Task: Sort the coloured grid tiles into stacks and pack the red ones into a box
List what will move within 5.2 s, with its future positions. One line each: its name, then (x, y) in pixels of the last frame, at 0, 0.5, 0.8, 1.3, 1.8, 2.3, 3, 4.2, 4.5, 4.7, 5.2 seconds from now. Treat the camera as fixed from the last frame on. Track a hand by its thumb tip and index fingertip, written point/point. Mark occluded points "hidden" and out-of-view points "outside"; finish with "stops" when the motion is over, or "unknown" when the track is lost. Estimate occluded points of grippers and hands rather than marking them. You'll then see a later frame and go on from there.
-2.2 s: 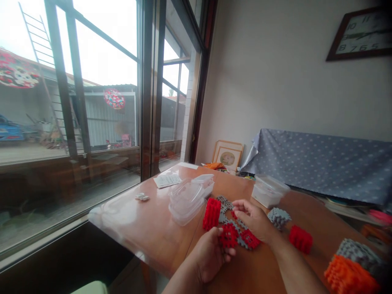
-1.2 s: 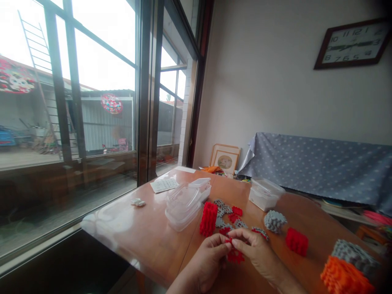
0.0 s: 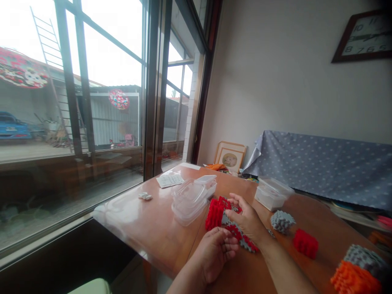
red square grid tile: (251, 244) (251, 244) (251, 244) (251, 244) (249, 237) (248, 235) (253, 224) (226, 197) (219, 197) (218, 199) (218, 201)
left hand: (230, 235)/(229, 234) (231, 236)/(229, 234) (230, 234)/(229, 235) (238, 238)/(236, 238) (252, 239)/(247, 239) (256, 241)/(253, 243) (255, 241)/(255, 239) (225, 204)/(227, 192) (217, 203)/(220, 194) (216, 205)/(219, 196) (215, 206)/(218, 195)
right hand: (228, 209)/(230, 195) (222, 207)/(223, 193) (240, 205)/(239, 198) (267, 232)/(261, 228) (262, 241)/(259, 242) (251, 240)/(253, 236) (268, 223)/(262, 215) (265, 219)/(257, 217) stops

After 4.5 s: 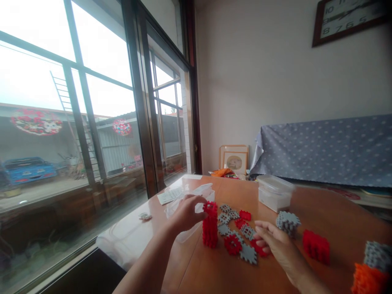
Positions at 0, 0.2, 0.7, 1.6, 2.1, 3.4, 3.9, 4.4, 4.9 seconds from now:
red square grid tile: (233, 244) (233, 244) (233, 244) (235, 240) (245, 232) (243, 230) (209, 209) stops
left hand: (205, 215)/(207, 205) (205, 218)/(207, 207) (205, 218)/(207, 206) (232, 250)/(235, 248) (245, 244)/(245, 248) (238, 246)/(236, 228) (203, 215)/(205, 205) stops

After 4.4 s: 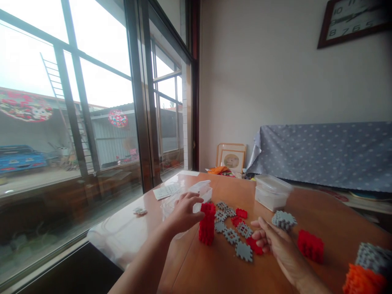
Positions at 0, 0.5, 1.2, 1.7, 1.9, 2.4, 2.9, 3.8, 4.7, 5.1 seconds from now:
grey gear-shaped tile: (232, 236) (232, 236) hidden hidden hidden hidden hidden (286, 214) stops
left hand: (202, 215)/(205, 203) (200, 215)/(204, 204) (255, 253)/(258, 247) (265, 250)/(261, 250) (263, 249)/(262, 250) (258, 250)/(259, 248) (258, 241)/(261, 231) (292, 236)/(300, 209) (289, 237)/(295, 217) (286, 237)/(292, 215)
right hand: (261, 220)/(253, 225) (261, 220)/(253, 224) (274, 222)/(270, 220) (265, 241)/(256, 230) (269, 239)/(261, 226) (271, 232)/(267, 223) (323, 219)/(313, 222) (339, 221)/(327, 224) (334, 219)/(323, 222) (332, 218)/(321, 222)

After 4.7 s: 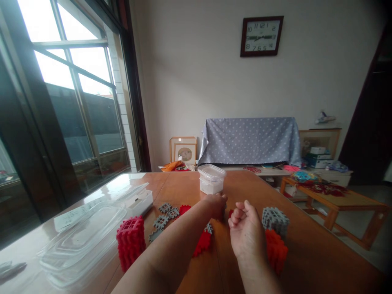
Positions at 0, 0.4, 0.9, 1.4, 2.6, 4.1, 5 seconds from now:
small solid red tile: (205, 240) (205, 240) (205, 240) (205, 240) (203, 237) (238, 209) (237, 213)
left hand: (223, 224)/(227, 202) (220, 224)/(226, 201) (225, 223)/(228, 198) (221, 213)/(219, 189) (192, 238)/(196, 232) (198, 220)/(196, 228) (188, 219)/(187, 218)
right hand: (247, 201)/(241, 206) (246, 201)/(240, 206) (247, 201)/(240, 206) (245, 201)/(234, 204) (203, 238)/(199, 239) (240, 219)/(236, 204) (220, 226)/(215, 213)

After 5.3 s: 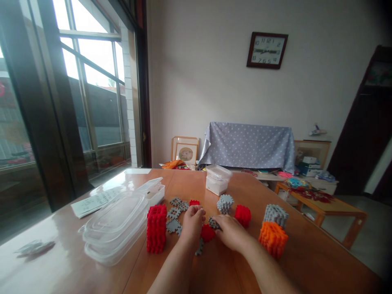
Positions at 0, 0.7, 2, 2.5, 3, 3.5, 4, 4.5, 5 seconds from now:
grey square grid tile: (214, 223) (217, 218) (276, 207) stops
grey square grid tile: hidden hidden hidden hidden hidden (199, 220) (201, 221) (213, 208) (219, 212)
left hand: (206, 210)/(203, 210) (218, 214)/(215, 213) (225, 213)/(222, 216) (223, 214)/(220, 216) (212, 207)/(208, 211) (195, 206)/(192, 204) (194, 205)/(191, 203) (209, 206)/(206, 209) (213, 208)/(210, 210)
right hand: (219, 231)/(212, 223) (223, 212)/(221, 220) (276, 212)/(282, 208) (278, 208)/(287, 202) (285, 215)/(281, 210) (212, 226)/(207, 221) (203, 218)/(203, 224) (219, 208)/(216, 203) (221, 222)/(224, 208)

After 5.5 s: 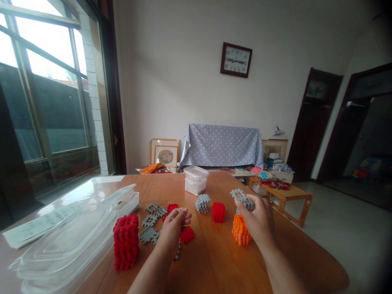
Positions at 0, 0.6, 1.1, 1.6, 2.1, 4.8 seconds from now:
small solid red tile: (187, 235) (187, 235) (187, 235) (188, 231) (192, 222) (176, 214)
short stack of small red tiles: (219, 213) (219, 213) (219, 213) (219, 213) (219, 213) (191, 224)
left hand: (188, 209)/(187, 212) (186, 209)/(185, 213) (175, 208)/(173, 211) (182, 215)/(180, 214) (192, 223)/(189, 218) (175, 214)/(173, 213)
right hand: (238, 202)/(247, 197) (250, 199)/(259, 196) (207, 209)/(205, 205) (188, 231)/(189, 237) (203, 209)/(201, 209) (194, 237)/(190, 221)

